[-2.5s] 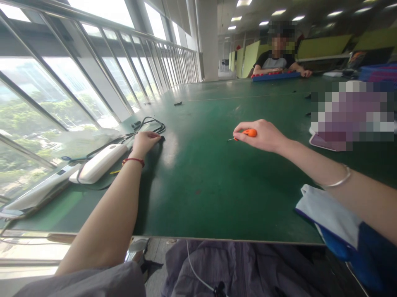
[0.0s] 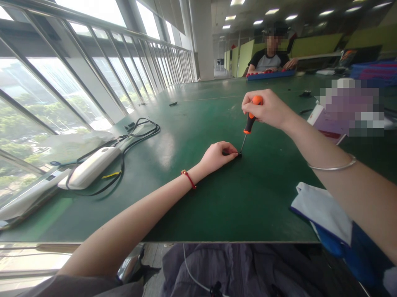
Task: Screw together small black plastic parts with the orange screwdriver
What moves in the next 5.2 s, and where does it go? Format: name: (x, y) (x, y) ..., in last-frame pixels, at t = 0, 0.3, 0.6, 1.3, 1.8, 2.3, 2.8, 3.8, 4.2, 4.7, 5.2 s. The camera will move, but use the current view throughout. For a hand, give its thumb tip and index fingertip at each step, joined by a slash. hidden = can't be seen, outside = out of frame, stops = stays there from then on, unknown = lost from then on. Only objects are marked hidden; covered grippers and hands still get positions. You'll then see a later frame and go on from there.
right hand: (241, 109)/(247, 113) (244, 115)/(251, 114) (244, 114)/(248, 114) (241, 108)/(252, 117) (246, 117)/(249, 114) (244, 119)/(248, 115) (243, 110)/(252, 121) (245, 115)/(249, 112) (247, 114)/(251, 111) (244, 114)/(248, 113) (242, 112)/(251, 119)

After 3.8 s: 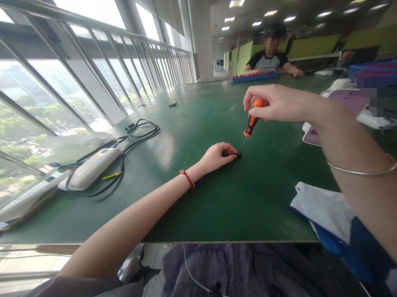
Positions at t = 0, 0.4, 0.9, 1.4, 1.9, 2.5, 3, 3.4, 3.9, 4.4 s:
right hand: (244, 116)/(247, 113) (246, 115)/(249, 112) (243, 115)/(246, 114) (240, 113)/(250, 119) (241, 112)/(252, 119) (245, 116)/(247, 114) (241, 115)/(246, 113) (242, 117)/(245, 116) (243, 117)/(245, 115) (241, 115)/(248, 120)

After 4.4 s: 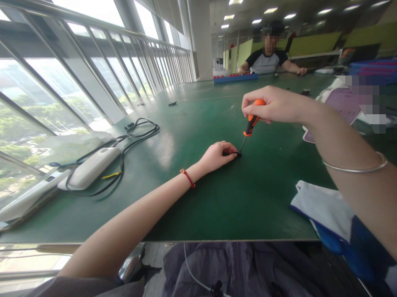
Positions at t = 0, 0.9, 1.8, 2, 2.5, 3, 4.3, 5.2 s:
orange and black screwdriver: (251, 125) (248, 124) (248, 125) (249, 125) (249, 124) (250, 130) (250, 133) (254, 139)
right hand: (241, 114)/(248, 119) (236, 112)/(247, 119) (240, 120)/(243, 117) (239, 112)/(247, 119) (241, 117)/(245, 114) (241, 121)/(250, 122) (244, 135)/(247, 129) (240, 138)/(244, 141)

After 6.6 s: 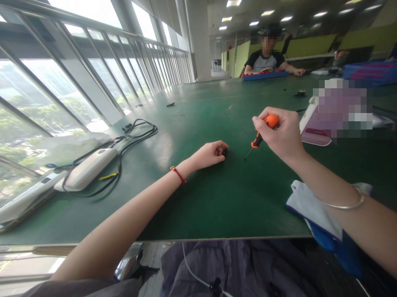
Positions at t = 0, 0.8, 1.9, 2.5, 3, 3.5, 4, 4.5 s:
orange and black screwdriver: (259, 139) (248, 138) (245, 137) (246, 138) (246, 141) stops
right hand: (252, 119)/(261, 131) (243, 128)/(246, 140) (239, 135)/(243, 136) (239, 137)/(242, 129) (238, 139)/(240, 132) (237, 140)/(239, 137) (235, 139)/(239, 144) (234, 142)/(238, 145)

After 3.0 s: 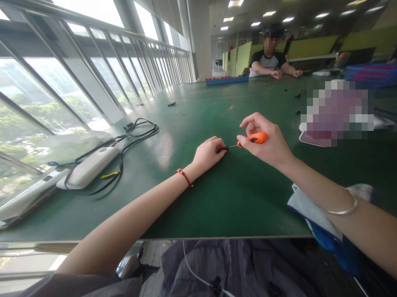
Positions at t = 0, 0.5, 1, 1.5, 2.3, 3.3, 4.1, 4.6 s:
right hand: (239, 139)/(242, 132) (239, 140)/(240, 137) (236, 138)/(240, 144) (235, 142)/(239, 145) (238, 144)/(241, 140) (237, 140)/(241, 133) (237, 138)/(241, 143) (237, 141)/(239, 143)

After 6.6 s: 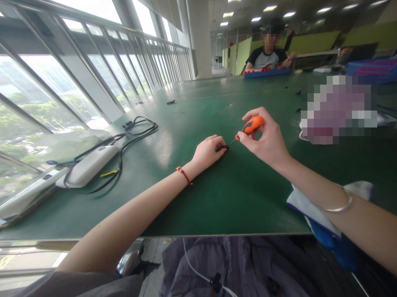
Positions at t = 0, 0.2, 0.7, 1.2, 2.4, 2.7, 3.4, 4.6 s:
orange and black screwdriver: (244, 131) (248, 137) (246, 134) (246, 130) (248, 133) (249, 132) (250, 134) (237, 143)
right hand: (239, 135)/(243, 124) (238, 133)/(243, 135) (238, 133)/(241, 132) (240, 133)/(245, 122) (241, 130)/(242, 131) (241, 129)/(244, 128) (242, 129)/(246, 116) (232, 149)/(229, 146)

